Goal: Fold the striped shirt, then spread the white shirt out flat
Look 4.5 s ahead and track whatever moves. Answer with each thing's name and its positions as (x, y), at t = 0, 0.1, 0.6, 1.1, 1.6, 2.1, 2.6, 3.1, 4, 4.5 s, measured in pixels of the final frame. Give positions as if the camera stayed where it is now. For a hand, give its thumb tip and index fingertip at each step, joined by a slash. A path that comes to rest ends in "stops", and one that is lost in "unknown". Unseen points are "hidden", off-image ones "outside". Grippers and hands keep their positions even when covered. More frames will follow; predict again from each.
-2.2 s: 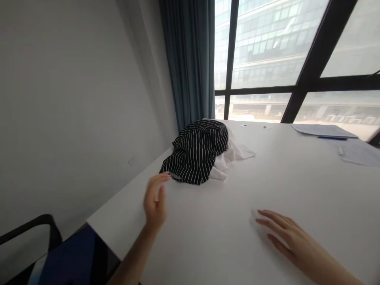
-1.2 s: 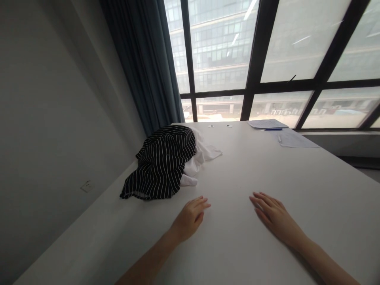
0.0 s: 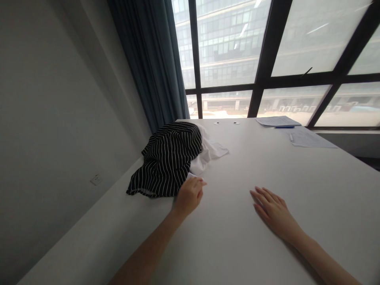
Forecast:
black striped shirt: (169, 159) (169, 159) (168, 157) (179, 181) (191, 198) (189, 198) (193, 202) (201, 207) (211, 213) (212, 215)
left hand: (199, 188)/(206, 184) (190, 177)/(189, 168) (177, 172)/(180, 170) (219, 202)/(225, 203) (193, 177)/(195, 172) (169, 173)/(170, 175) (169, 190)/(173, 193) (161, 165)/(163, 168) (170, 155)/(167, 152) (187, 153)/(189, 152)
right hand: (256, 204)/(251, 193) (256, 204)/(251, 192) (256, 204)/(251, 192) (256, 204)/(251, 192) (256, 204)/(251, 192) (238, 197)/(235, 186) (252, 214)/(240, 209) (249, 191)/(245, 194) (285, 208)/(288, 214) (223, 170)/(214, 162)

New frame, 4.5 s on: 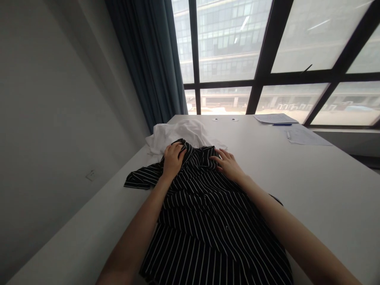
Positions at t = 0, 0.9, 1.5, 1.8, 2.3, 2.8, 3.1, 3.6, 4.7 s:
black striped shirt: (208, 211) (216, 203) (220, 212) (217, 211) (220, 210) (219, 208) (220, 208) (221, 208) (221, 201)
left hand: (185, 149)/(186, 148) (191, 130)/(193, 129) (205, 149)/(206, 145) (189, 154)/(191, 153) (185, 163)/(187, 156) (175, 156)/(180, 151) (200, 159)/(201, 157) (200, 154)/(201, 152) (215, 150)/(217, 148)
right hand: (220, 166)/(211, 159) (293, 141)/(296, 141) (271, 163)/(266, 161) (241, 162)/(240, 157) (257, 161)/(255, 160) (260, 160)/(258, 159) (253, 157)/(253, 156) (254, 160)/(253, 162) (232, 150)/(227, 141)

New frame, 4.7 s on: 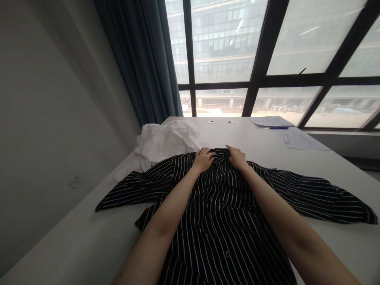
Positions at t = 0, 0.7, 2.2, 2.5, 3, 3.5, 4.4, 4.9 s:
black striped shirt: (220, 216) (220, 215) (219, 217) (220, 217) (220, 212) (221, 211) (225, 208) (222, 212)
left hand: (212, 157)/(214, 155) (214, 163)/(217, 160) (210, 157)/(205, 147) (206, 158)/(206, 155) (201, 145)/(203, 144) (203, 151)/(204, 142) (207, 157)/(210, 152) (172, 159)/(171, 158)
right hand: (231, 156)/(225, 147) (229, 162)/(226, 164) (232, 155)/(229, 151) (233, 156)/(235, 152) (237, 151)/(234, 150) (232, 154)/(232, 146) (239, 158)/(240, 152) (253, 168)/(252, 161)

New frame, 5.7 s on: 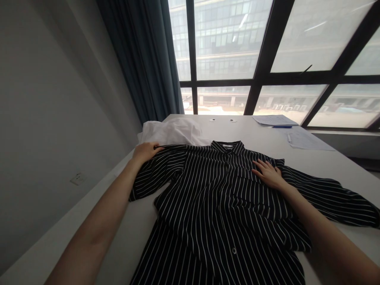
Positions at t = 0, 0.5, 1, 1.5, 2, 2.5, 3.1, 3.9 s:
left hand: (164, 148)/(159, 150) (156, 141)/(152, 142) (144, 146)/(142, 149) (143, 140)/(143, 137) (201, 144)/(200, 147) (204, 156)/(209, 154) (204, 144)/(209, 140) (203, 220)/(207, 204)

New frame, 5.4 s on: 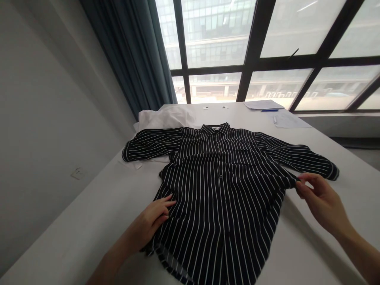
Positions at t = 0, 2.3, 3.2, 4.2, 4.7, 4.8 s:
left hand: (165, 215)/(168, 219) (181, 182)/(186, 176) (164, 172)/(167, 167) (197, 165)/(198, 154) (205, 153)/(205, 147) (208, 154)/(204, 145)
right hand: (294, 181)/(297, 180) (317, 207)/(309, 196) (251, 169)/(245, 164) (210, 233)/(195, 211) (234, 148)/(233, 142) (235, 149)/(234, 144)

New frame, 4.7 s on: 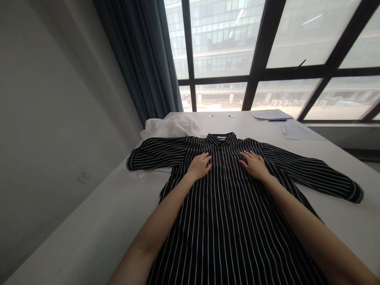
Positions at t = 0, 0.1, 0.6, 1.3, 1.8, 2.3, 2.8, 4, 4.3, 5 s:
left hand: (211, 164)/(211, 157) (213, 165)/(210, 156) (199, 149)/(200, 146) (187, 142)/(189, 137) (161, 141)/(161, 134) (144, 148)/(144, 149) (187, 141)/(184, 140) (187, 150)/(191, 145) (187, 145)/(192, 141) (191, 140)/(194, 140)
right hand: (241, 160)/(239, 153) (242, 161)/(241, 155) (254, 152)/(251, 149) (255, 155)/(254, 150) (287, 159)/(286, 156) (333, 171)/(343, 168) (272, 158)/(270, 153) (223, 181)/(221, 172) (220, 182)/(219, 176) (226, 177)/(218, 170)

